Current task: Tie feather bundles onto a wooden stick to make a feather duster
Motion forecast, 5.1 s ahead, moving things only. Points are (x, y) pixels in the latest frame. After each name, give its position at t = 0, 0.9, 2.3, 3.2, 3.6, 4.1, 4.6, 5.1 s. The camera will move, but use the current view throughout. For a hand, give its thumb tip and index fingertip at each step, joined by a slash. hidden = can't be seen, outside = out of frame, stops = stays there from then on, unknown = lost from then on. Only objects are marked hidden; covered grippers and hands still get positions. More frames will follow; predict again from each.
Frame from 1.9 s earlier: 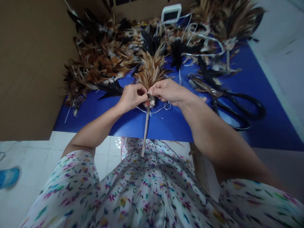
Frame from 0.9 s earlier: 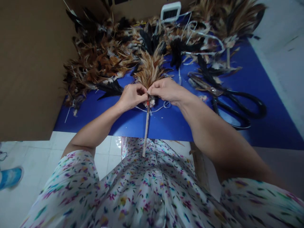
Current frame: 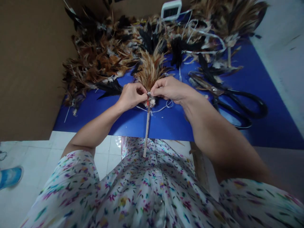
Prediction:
left hand: (145, 96)/(146, 95) (146, 96)/(146, 95) (153, 87)/(148, 89) (156, 92)/(150, 93) (151, 93)/(150, 94) (154, 90)/(148, 92) (151, 90)/(146, 92) (151, 89)/(142, 89)
right hand: (150, 95)/(152, 94) (150, 96)/(152, 94) (152, 93)/(160, 98) (151, 91)/(154, 93) (147, 93)/(151, 95) (160, 84)/(161, 86) (149, 90)/(147, 88) (146, 89)/(145, 90)

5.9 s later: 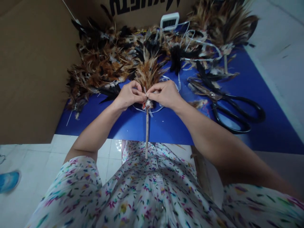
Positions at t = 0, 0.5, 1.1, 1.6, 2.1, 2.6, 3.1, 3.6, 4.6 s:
left hand: (150, 99)/(140, 91) (145, 96)/(142, 91) (146, 95)/(147, 97) (145, 94)/(145, 96) (147, 95)/(146, 95) (145, 97)/(146, 97) (145, 98)/(145, 98) (146, 100)/(145, 100) (146, 97)/(143, 102)
right hand: (149, 95)/(146, 94) (150, 94)/(147, 95) (151, 95)/(149, 96) (150, 93)/(148, 93) (148, 94)/(147, 95) (149, 95)/(148, 96) (147, 95)/(148, 96) (151, 98)/(153, 97) (152, 100)/(154, 100)

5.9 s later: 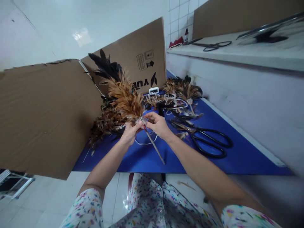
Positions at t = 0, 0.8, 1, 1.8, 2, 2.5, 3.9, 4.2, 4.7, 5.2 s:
feather duster with wooden stick: (127, 101) (131, 66) (134, 64) (120, 73) (119, 74) (117, 70) (125, 72) (124, 73) (126, 73) (128, 74)
large black-handled scissors: (196, 132) (196, 132) (196, 132) (199, 136) (206, 139) (151, 139) (143, 134) stops
white string: (150, 142) (155, 130) (155, 131) (140, 132) (139, 133) (135, 134) (139, 134) stops
left hand: (144, 121)/(144, 122) (138, 100)/(136, 103) (138, 102)/(135, 103) (126, 98)/(126, 103) (125, 97)/(126, 102) (120, 96)/(125, 100) (128, 98)/(129, 106) (128, 98)/(130, 107) (129, 98)/(132, 106) (130, 99)/(133, 107)
right hand: (142, 123)/(144, 118) (158, 113)/(156, 112) (178, 119)/(175, 118) (211, 146)/(215, 138) (211, 148)/(219, 138) (154, 147)/(147, 141) (139, 136)/(138, 135) (138, 136)/(138, 136) (139, 137)/(139, 138) (145, 137)/(142, 136)

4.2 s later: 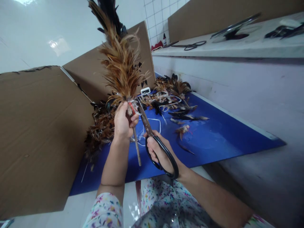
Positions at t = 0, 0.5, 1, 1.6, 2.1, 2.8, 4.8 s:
feather duster with wooden stick: (122, 71) (124, 71) (125, 72) (125, 73) (125, 72) (130, 71) (142, 108)
large black-handled scissors: (151, 134) (151, 134) (154, 134) (153, 132) (158, 134) (216, 121) (196, 128)
left hand: (128, 98)/(131, 107) (129, 98)/(133, 107) (129, 99)/(134, 107) (130, 100)/(136, 106) (131, 100)/(136, 106) (138, 106)/(137, 109) (148, 125)/(146, 128)
right hand: (147, 137)/(144, 138) (147, 138)/(146, 140) (155, 137)/(148, 137) (150, 135)/(149, 140) (161, 136)/(153, 137) (214, 125)/(221, 119) unknown

